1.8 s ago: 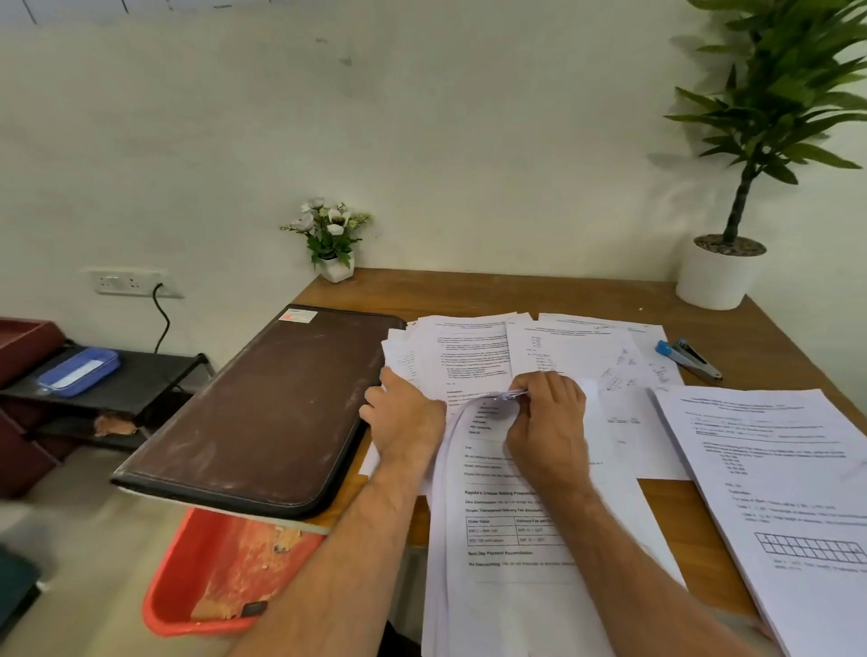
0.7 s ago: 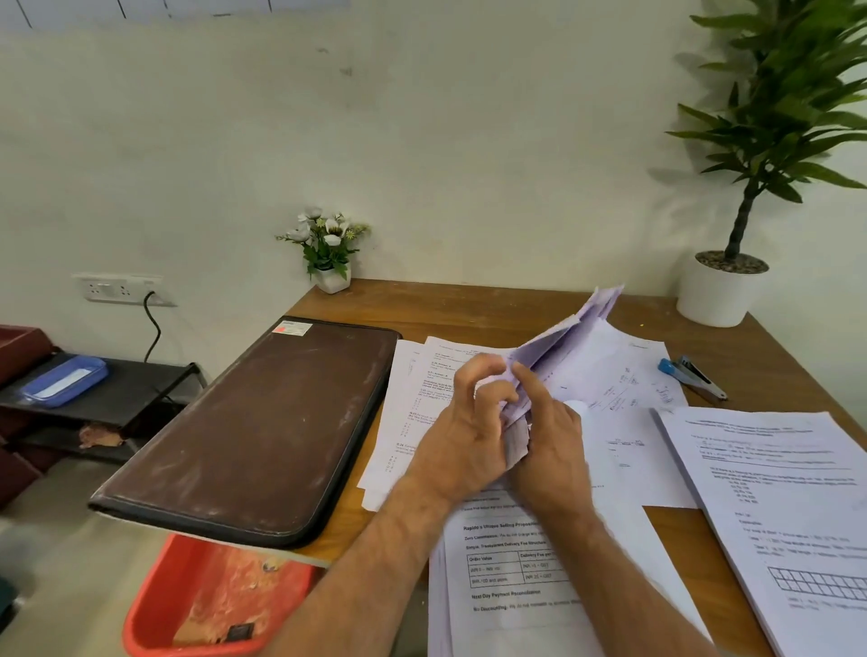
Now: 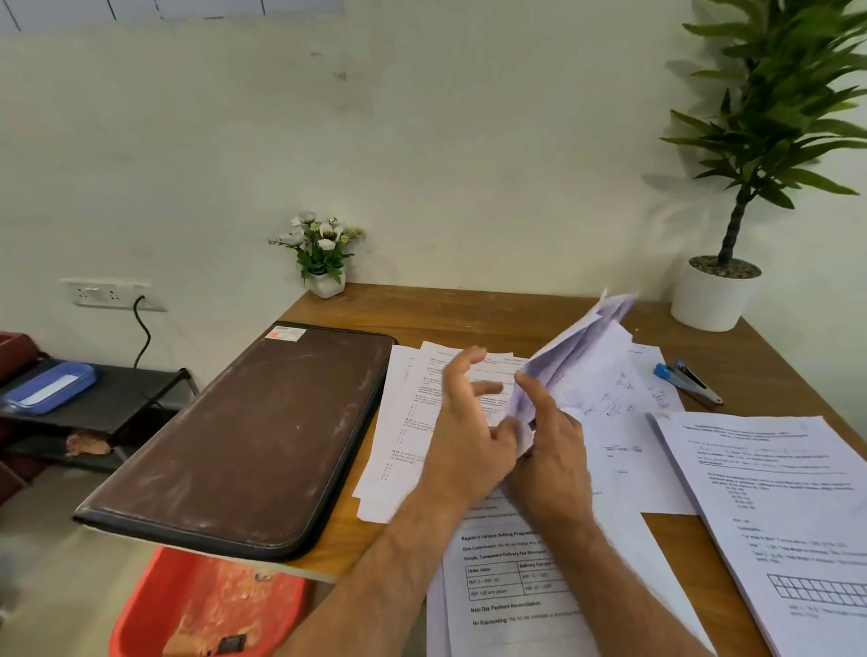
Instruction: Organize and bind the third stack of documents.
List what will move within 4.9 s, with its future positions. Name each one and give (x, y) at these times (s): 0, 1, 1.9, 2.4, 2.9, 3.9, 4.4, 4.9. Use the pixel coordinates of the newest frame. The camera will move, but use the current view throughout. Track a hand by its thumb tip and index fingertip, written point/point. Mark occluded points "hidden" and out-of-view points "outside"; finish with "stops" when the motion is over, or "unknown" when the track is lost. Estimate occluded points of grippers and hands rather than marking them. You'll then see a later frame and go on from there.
document stack with printed table on top page: (549, 569) (547, 561) (485, 510) (502, 403) (529, 542) (550, 573) (514, 535) (522, 547)
printed question sheet: (427, 400) (452, 394) (402, 355) (413, 235) (448, 313) (485, 395) hidden hidden
left hand: (513, 413)/(488, 350) (430, 413)/(405, 400) (405, 341)/(383, 354) (438, 290)/(463, 218) (467, 426)/(482, 419) (427, 431)/(447, 417) (442, 431)/(450, 417) (460, 454)/(466, 429)
right hand: (487, 428)/(520, 372) (501, 452)/(505, 413) (517, 383)/(494, 368) (530, 224)/(485, 148) (506, 396)/(478, 352) (512, 436)/(497, 421) (486, 410)/(475, 386) (487, 426)/(476, 359)

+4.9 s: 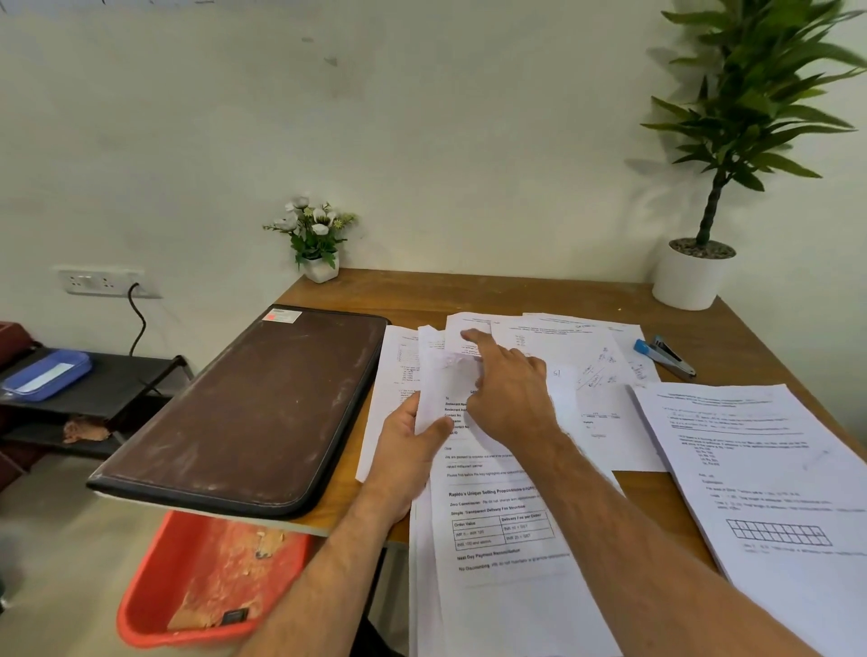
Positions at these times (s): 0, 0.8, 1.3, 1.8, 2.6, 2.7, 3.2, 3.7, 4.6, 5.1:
document stack with printed table on top page: (508, 501) (520, 530) (510, 522) (508, 526) (515, 513) (514, 509) (488, 476) (434, 321) (517, 492) (504, 474)
printed sheet with diagrams: (394, 377) (406, 371) (403, 365) (409, 370) (393, 382) (397, 384) (400, 365) (435, 111) hidden hidden
left hand: (451, 419)/(456, 396) (422, 418)/(399, 398) (432, 413)/(369, 390) (431, 407)/(389, 398) (378, 401)/(359, 373) (379, 392)/(370, 372) (379, 364)/(381, 325) (376, 237)/(404, 247) (435, 427)/(450, 411) (451, 441)/(442, 410)
right hand: (476, 394)/(466, 332) (508, 415)/(489, 407) (504, 410)/(484, 404) (506, 411)/(489, 405) (510, 401)/(499, 394) (510, 401)/(496, 395) (500, 354)/(483, 351) (513, 193)/(491, 171) (521, 370)/(506, 344) (522, 383)/(542, 335)

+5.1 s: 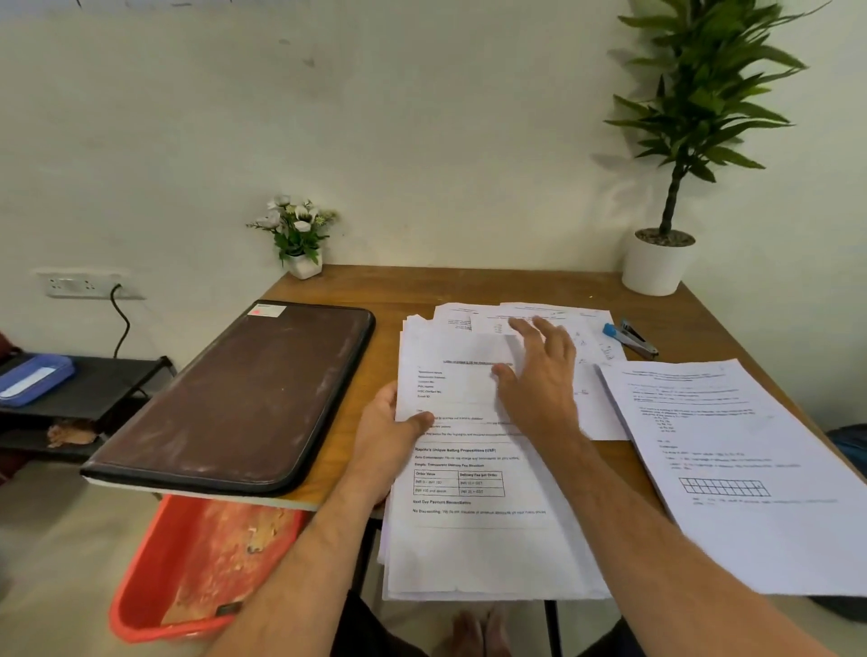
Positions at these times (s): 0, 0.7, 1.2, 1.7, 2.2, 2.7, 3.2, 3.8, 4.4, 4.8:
document stack with printed table on top page: (481, 447) (477, 441) (482, 414) (502, 331) (502, 347) (504, 344) (509, 330) (521, 394) (534, 454) (536, 465)
left hand: (431, 419)/(422, 391) (427, 411)/(419, 385) (430, 382)/(433, 367) (456, 329)/(453, 312) (444, 249)/(450, 252) (427, 206)/(445, 218) (421, 223)/(434, 206) (441, 263)/(451, 257) (460, 336)/(479, 329) (469, 351)/(484, 343)
right hand: (496, 363)/(513, 318) (520, 399)/(523, 383) (524, 384)/(530, 364) (540, 324)/(546, 312) (570, 257)/(569, 255) (579, 217)/(578, 219) (569, 231)/(572, 232) (569, 258)/(567, 269) (566, 342)/(570, 335) (581, 358)/(590, 340)

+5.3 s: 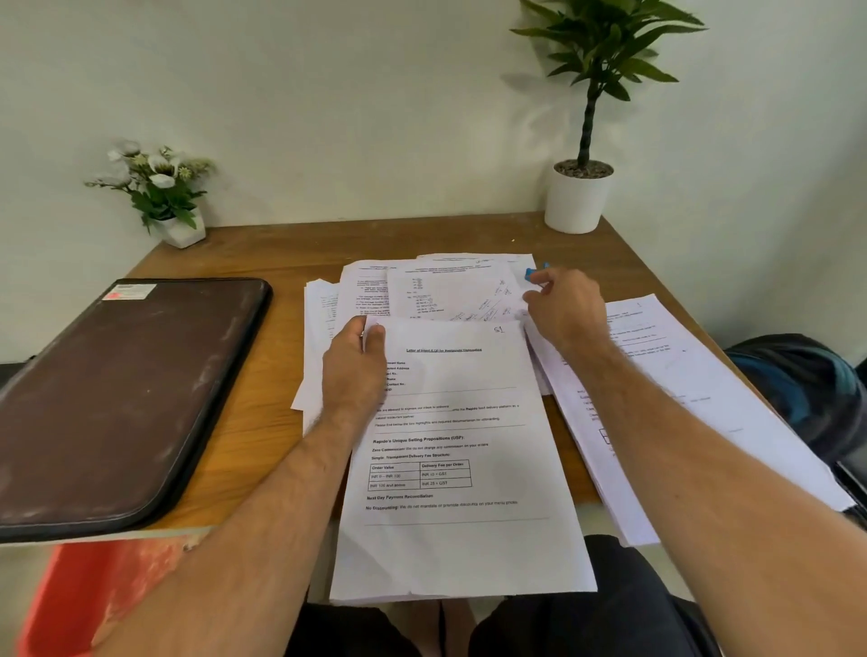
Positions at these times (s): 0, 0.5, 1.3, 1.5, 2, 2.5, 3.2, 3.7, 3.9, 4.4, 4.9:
blue and silver stapler: (539, 274) (539, 275) (525, 253) (445, 268) (379, 312) (363, 316) (358, 317) (363, 318) (370, 317) (498, 270) (463, 297)
left hand: (377, 324)/(384, 318) (378, 324)/(377, 322) (377, 326)/(384, 318) (377, 323)/(381, 315) (364, 324)/(370, 322) (366, 336)/(369, 329) (366, 338)/(366, 330) (368, 340)/(367, 329) (363, 345)/(360, 324) (368, 322)/(367, 319) (376, 325)/(375, 319)
right hand: (529, 295)/(531, 276) (550, 290)/(546, 259) (543, 272)/(540, 240) (467, 283)/(442, 256) (380, 329)/(385, 288) (380, 335)/(368, 304) (372, 332)/(364, 308) (375, 321)/(367, 307) (380, 331)/(368, 308) (513, 285)/(509, 274) (471, 301)/(474, 293)

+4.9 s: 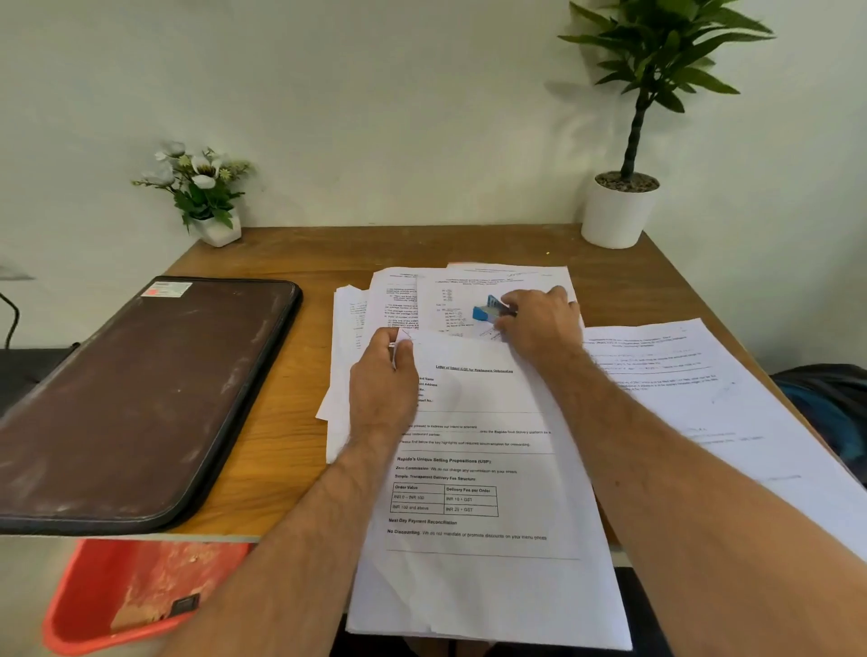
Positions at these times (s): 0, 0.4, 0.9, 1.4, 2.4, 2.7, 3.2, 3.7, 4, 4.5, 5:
document stack with printed table on top page: (481, 471) (478, 469) (463, 423) (466, 392) (495, 420) (492, 424) (471, 441) (474, 430) (476, 424) (482, 433) (482, 432)
blue and silver stapler: (494, 310) (492, 314) hidden hidden hidden hidden (496, 300) (501, 287) (505, 279) (423, 283) (387, 302)
left hand: (403, 334)/(401, 327) (412, 353)/(407, 333) (372, 309)/(373, 293) (390, 339)/(393, 324) (382, 281)/(403, 284) (384, 290)/(399, 289) (391, 314)/(406, 313) (384, 321)/(399, 314) (381, 323)/(396, 320) (385, 322)/(399, 332) (387, 325)/(398, 324)
right hand: (501, 312)/(504, 304) (495, 313)/(504, 294) (512, 300)/(516, 305) (517, 315)/(508, 313) (546, 347)/(539, 337) (551, 320)/(547, 332) (563, 298)/(566, 274) (529, 310)/(510, 304) (524, 295)/(518, 295) (421, 298)/(405, 275) (382, 327)/(376, 301)

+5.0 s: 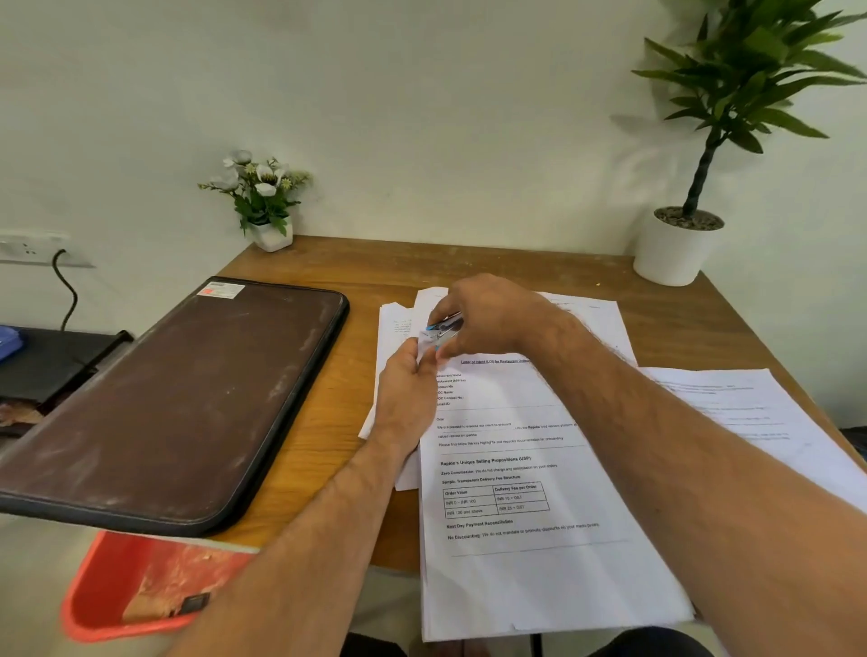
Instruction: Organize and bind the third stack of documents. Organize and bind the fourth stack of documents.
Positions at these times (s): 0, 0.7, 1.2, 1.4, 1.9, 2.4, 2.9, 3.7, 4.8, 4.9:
document stack with printed table on top page: (528, 471) (528, 476) (527, 475) (519, 475) (509, 465) (552, 399) (747, 458) (776, 512) (763, 512) (769, 516)
blue and silver stapler: (444, 328) (442, 335) (514, 304) (551, 321) (586, 335) (644, 359) (761, 408) stops
left hand: (437, 350)/(448, 349) (447, 340)/(434, 362) (442, 351)/(439, 333) (437, 353)/(442, 344) (427, 367)/(436, 350) (459, 295)/(472, 313) (626, 388)/(639, 389) (644, 418)/(630, 399) (652, 439)/(633, 402) (653, 438)/(635, 403)
right hand: (435, 352)/(429, 325) (442, 339)/(428, 327) (524, 312)/(510, 302) (559, 334)/(554, 319) (549, 314)/(578, 293) (604, 344)/(596, 343) (816, 416)/(796, 398) (838, 458)/(829, 432) (821, 463)/(827, 436) (825, 462)/(825, 437)

